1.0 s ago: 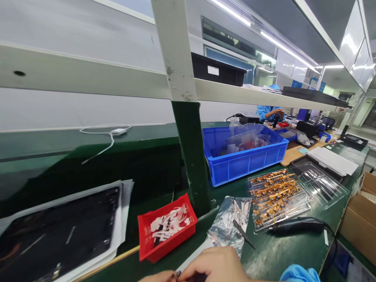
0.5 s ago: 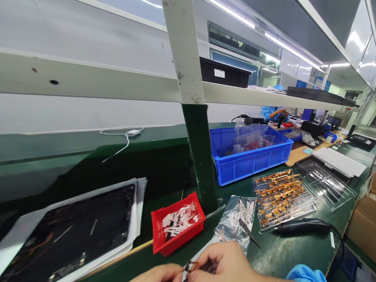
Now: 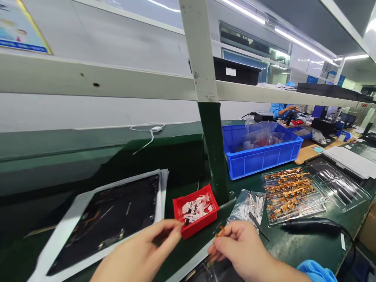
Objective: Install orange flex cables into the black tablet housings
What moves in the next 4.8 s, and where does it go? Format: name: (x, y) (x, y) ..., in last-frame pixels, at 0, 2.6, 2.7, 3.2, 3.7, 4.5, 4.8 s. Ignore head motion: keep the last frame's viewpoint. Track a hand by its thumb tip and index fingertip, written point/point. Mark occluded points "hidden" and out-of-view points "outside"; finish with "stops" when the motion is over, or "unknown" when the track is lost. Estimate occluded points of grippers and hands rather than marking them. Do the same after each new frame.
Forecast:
orange flex cable: (219, 234) (201, 264) (206, 266) outside outside stops
left hand: (182, 225)/(183, 230) (178, 275)/(183, 273) (170, 281)/(174, 277) outside outside outside outside
right hand: (207, 240)/(216, 245) (196, 272)/(203, 269) (203, 276)/(205, 273) outside outside outside outside

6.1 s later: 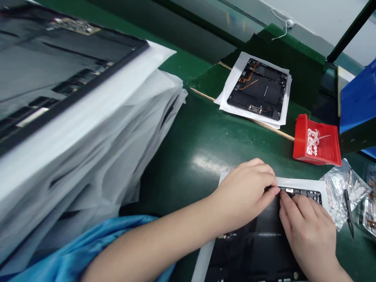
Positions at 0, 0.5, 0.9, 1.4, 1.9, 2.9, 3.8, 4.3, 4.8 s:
orange flex cable: (279, 193) (279, 192) (278, 193) (278, 195) (279, 196) (279, 194) (293, 200) (296, 201) (296, 197)
left hand: (277, 188)/(275, 195) (276, 184)/(273, 193) (275, 187)/(277, 192) (274, 188)/(278, 192) (275, 189)/(278, 192) (275, 188)/(277, 192) (277, 186)/(275, 191) (271, 198)/(271, 196) (276, 190)/(271, 194)
right hand: (285, 205)/(281, 195) (285, 203)/(282, 195) (283, 202)/(283, 195) (284, 203)/(282, 195) (287, 203)/(283, 194) (289, 203)/(282, 194) (312, 210)/(307, 199) (313, 207)/(307, 201) (316, 202)/(310, 202)

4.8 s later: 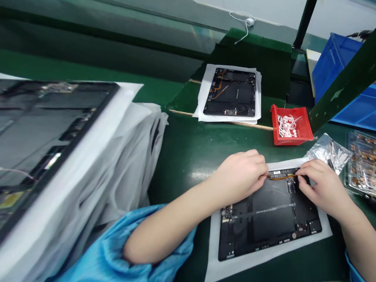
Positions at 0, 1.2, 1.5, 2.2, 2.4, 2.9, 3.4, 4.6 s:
left hand: (263, 175)/(260, 180) (273, 175)/(271, 178) (274, 177)/(284, 174) (282, 169)/(278, 173) (282, 171)/(278, 175) (264, 185)/(265, 190) (253, 182)/(251, 186) (246, 188)/(247, 193)

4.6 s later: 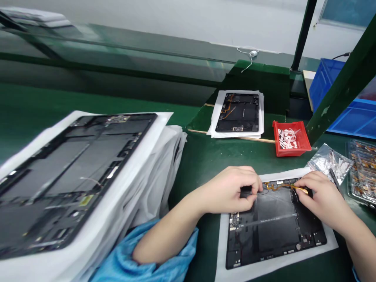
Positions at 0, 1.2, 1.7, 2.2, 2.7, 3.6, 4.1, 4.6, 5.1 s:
orange flex cable: (283, 186) (295, 194) (298, 193) (301, 192) (299, 193) (298, 187) stops
left hand: (251, 196)/(252, 200) (291, 187)/(287, 187) (289, 187)/(285, 190) (288, 188)/(286, 192) (289, 184)/(287, 186) (285, 177)/(286, 179) (286, 178)/(287, 180) (293, 181)/(292, 184) (293, 181)/(293, 184)
right hand: (300, 189)/(295, 190) (303, 194)/(299, 196) (307, 193)/(303, 194) (310, 192)/(305, 187) (309, 195)/(306, 190) (307, 186)/(305, 189) (307, 183)/(304, 187) stops

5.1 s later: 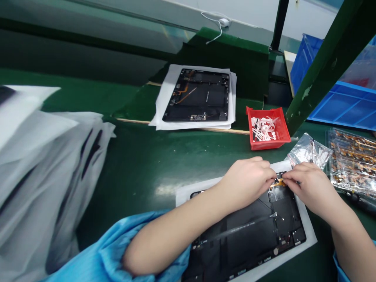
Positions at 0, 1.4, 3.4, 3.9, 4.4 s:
black tablet housing: (246, 230) (249, 227) (285, 190) (284, 196) (282, 202)
left hand: (272, 179)/(272, 182) (268, 175)/(267, 179) (291, 179)/(273, 182) unknown
right hand: (287, 179)/(283, 182) (295, 172)/(292, 179) (281, 176)/(284, 179) unknown

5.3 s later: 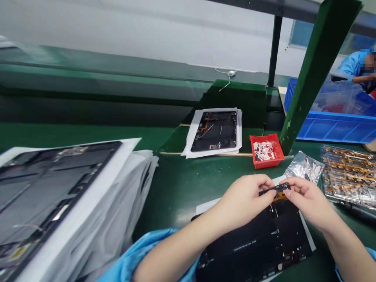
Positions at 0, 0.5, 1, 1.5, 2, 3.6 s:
black tablet housing: (253, 237) (252, 238) (251, 238) (252, 239) (254, 241) (276, 188)
right hand: (282, 192)/(277, 187) (283, 195)/(282, 196) (283, 195)/(284, 204) (283, 196)/(289, 205) (282, 198)/(288, 206) (277, 195)/(282, 200)

